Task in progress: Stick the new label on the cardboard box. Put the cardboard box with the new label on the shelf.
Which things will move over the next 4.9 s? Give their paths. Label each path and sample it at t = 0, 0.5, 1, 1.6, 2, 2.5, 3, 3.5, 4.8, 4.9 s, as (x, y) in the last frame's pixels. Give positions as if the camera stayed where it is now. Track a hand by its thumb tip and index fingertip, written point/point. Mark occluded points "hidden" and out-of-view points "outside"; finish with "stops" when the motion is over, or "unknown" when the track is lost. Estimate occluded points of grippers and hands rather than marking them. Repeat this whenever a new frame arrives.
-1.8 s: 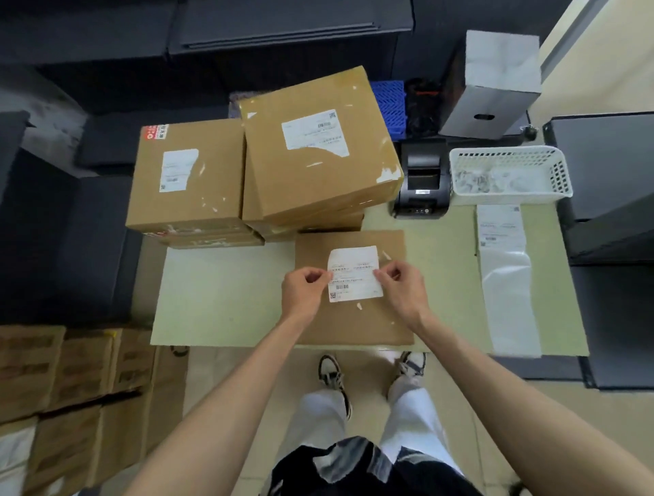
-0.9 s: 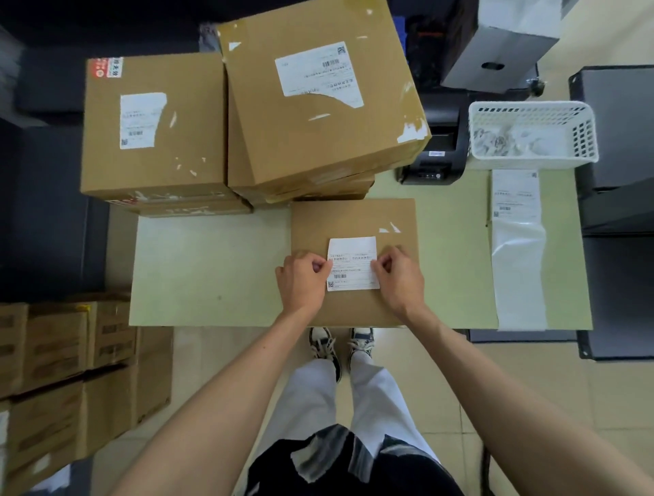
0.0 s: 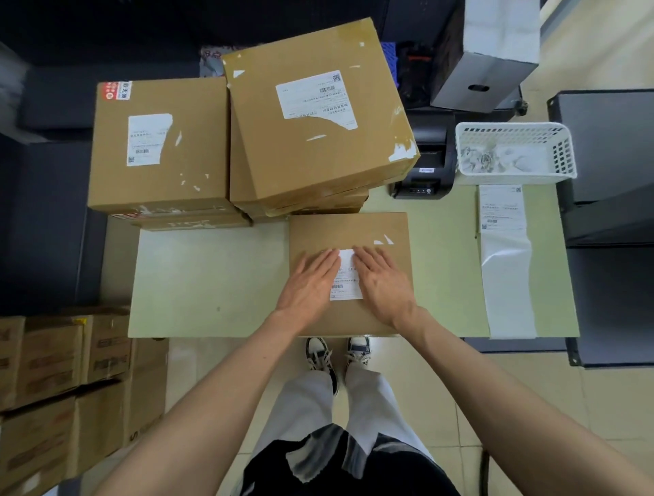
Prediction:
white shipping label: (346, 274) (347, 274) (347, 274) (347, 274) (347, 274) (347, 274) (347, 274) (347, 274) (37, 408) outside
flat brown cardboard box: (350, 274) (350, 274) (350, 274) (350, 274) (350, 274) (350, 274) (350, 274) (349, 276) (61, 385) outside
left hand: (322, 283)/(337, 250) (314, 281)/(325, 249) (322, 325)/(343, 295) (308, 325)/(323, 296) (313, 306)/(323, 278) (314, 287)/(325, 257) (313, 323)/(319, 295) (313, 289)/(282, 264) outside outside
right hand: (367, 283)/(360, 258) (376, 276)/(373, 255) (369, 324)/(357, 295) (393, 325)/(377, 297) (393, 315)/(380, 285) (377, 288)/(372, 255) (387, 329)/(379, 299) (388, 283)/(413, 269) (100, 363)/(108, 315) outside

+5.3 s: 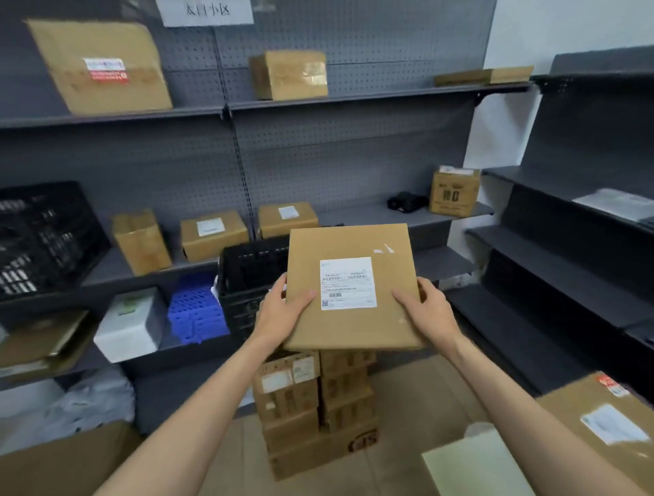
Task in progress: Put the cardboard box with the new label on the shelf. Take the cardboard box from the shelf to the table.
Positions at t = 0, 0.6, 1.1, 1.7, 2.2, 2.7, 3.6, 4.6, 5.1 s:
white shipping label: (347, 283) (291, 223) (285, 215) (276, 249) (278, 267) (278, 270) hidden hidden hidden
flat brown cardboard box: (353, 287) (294, 223) (293, 207) (280, 232) (281, 251) (280, 253) (284, 255) hidden hidden
left hand: (316, 288)/(298, 271) (266, 232)/(257, 228) (282, 194)/(266, 190) (289, 221)/(283, 212) (290, 247)/(288, 239) (289, 250)/(288, 243) (355, 201)/(360, 198) outside outside
right hand: (394, 288)/(405, 280) (332, 226)/(338, 210) (310, 204)/(324, 191) (284, 237)/(294, 221) (283, 262)/(293, 245) (283, 263)/(292, 249) (362, 209)/(373, 211) outside outside

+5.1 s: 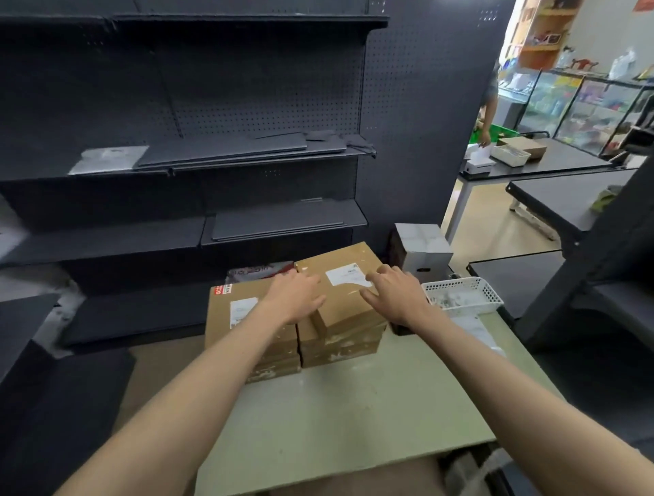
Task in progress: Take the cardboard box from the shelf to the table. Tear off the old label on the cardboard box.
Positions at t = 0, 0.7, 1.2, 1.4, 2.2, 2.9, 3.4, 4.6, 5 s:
brown cardboard box with scuffed taped corners: (345, 287) (351, 281) (354, 292) (362, 306) (392, 392) (393, 386) stops
torn white shipping label: (348, 275) (345, 279) (348, 290) (356, 303) (392, 384) (395, 374) (398, 369) (391, 358) (391, 358)
left hand: (326, 292)/(315, 279) (336, 295)/(308, 288) (340, 298)/(314, 299) (347, 312)/(312, 310) (373, 404)/(333, 383) (375, 400)/(343, 382) (366, 399)/(345, 367) (371, 406)/(357, 374) (372, 405)/(357, 374)
right hand: (361, 287)/(368, 279) (378, 279)/(391, 271) (380, 286)/(389, 283) (389, 302)/(400, 295) (425, 393)/(436, 371) (421, 385)/(428, 368) (419, 377)/(427, 363) (377, 368)/(372, 366) (371, 366)/(372, 366)

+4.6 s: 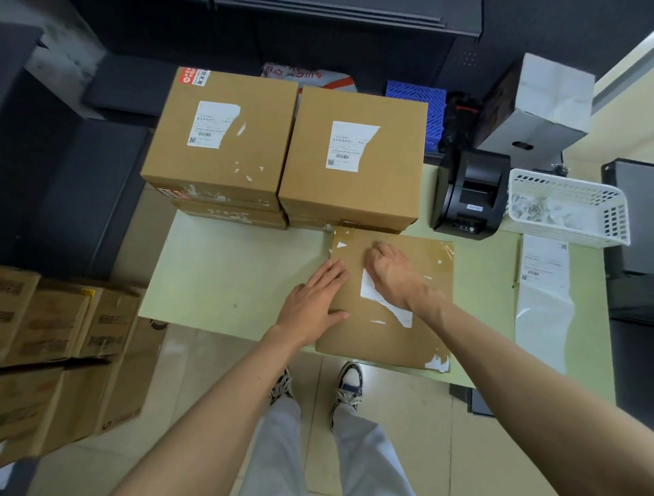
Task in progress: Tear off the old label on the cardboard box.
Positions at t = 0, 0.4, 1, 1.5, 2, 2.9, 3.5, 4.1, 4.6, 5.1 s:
torn white shipping label: (384, 297) (384, 297) (384, 297) (384, 297) (384, 297) (384, 297) (403, 276) (391, 273) (401, 289) (400, 286)
right hand: (377, 268)/(374, 261) (371, 262)/(371, 263) (372, 273)/(375, 266) (372, 272)/(378, 277) (370, 274)/(369, 276) (371, 277)/(376, 288) (366, 282)/(372, 296) (371, 281)/(390, 297) (392, 279)/(400, 287) (374, 272)/(384, 269)

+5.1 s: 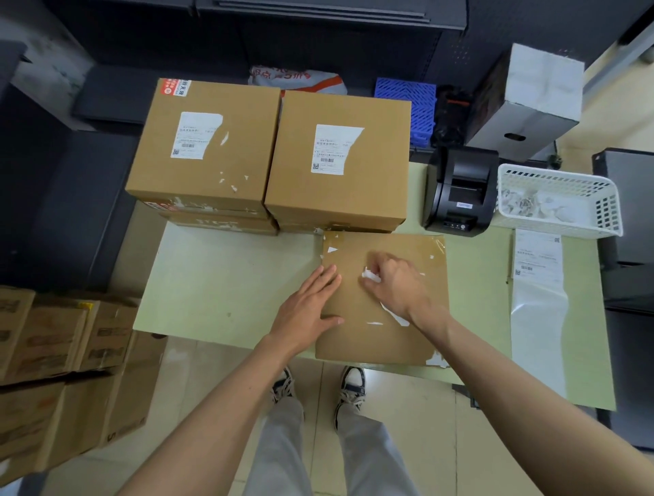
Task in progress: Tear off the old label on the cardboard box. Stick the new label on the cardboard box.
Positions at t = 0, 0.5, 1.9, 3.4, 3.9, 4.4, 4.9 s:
torn white shipping label: (384, 295) (390, 305) (385, 277) (448, 315) (514, 311) (555, 317) (634, 305)
left hand: (344, 317)/(340, 269) (344, 316)/(340, 270) (342, 316)/(339, 269) (343, 317)/(337, 270) (345, 318)/(339, 271) (456, 272)/(435, 250) (489, 250)/(491, 268)
right hand: (364, 276)/(375, 273) (369, 269)/(366, 270) (375, 271)/(381, 287) (442, 294)/(447, 313) (509, 289)/(503, 304) (481, 269)/(476, 281) (501, 254)/(501, 254)

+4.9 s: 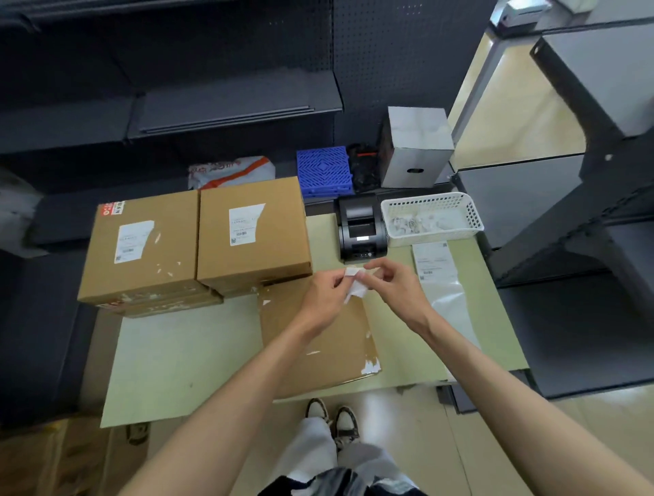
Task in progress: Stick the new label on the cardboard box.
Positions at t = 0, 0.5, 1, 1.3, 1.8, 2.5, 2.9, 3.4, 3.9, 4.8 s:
torn white shipping label: (357, 282) (357, 264) (381, 254) (406, 236) (425, 233) (412, 228) hidden hidden hidden hidden
left hand: (353, 269)/(361, 282) (353, 260)/(355, 279) (387, 262)/(393, 228) (404, 235)/(409, 239) (431, 235)/(426, 216) (417, 227)/(409, 237) (411, 209)/(405, 209) (415, 204)/(405, 211) (446, 291)/(445, 278) (454, 277)/(448, 276)
right hand: (358, 270)/(363, 270) (356, 271)/(363, 270) (385, 254)/(393, 268) (410, 231)/(408, 239) (428, 229)/(424, 232) (449, 230)/(446, 236) (449, 248)/(447, 251) (448, 251)/(448, 257) (461, 280)/(466, 280) (457, 281)/(458, 276)

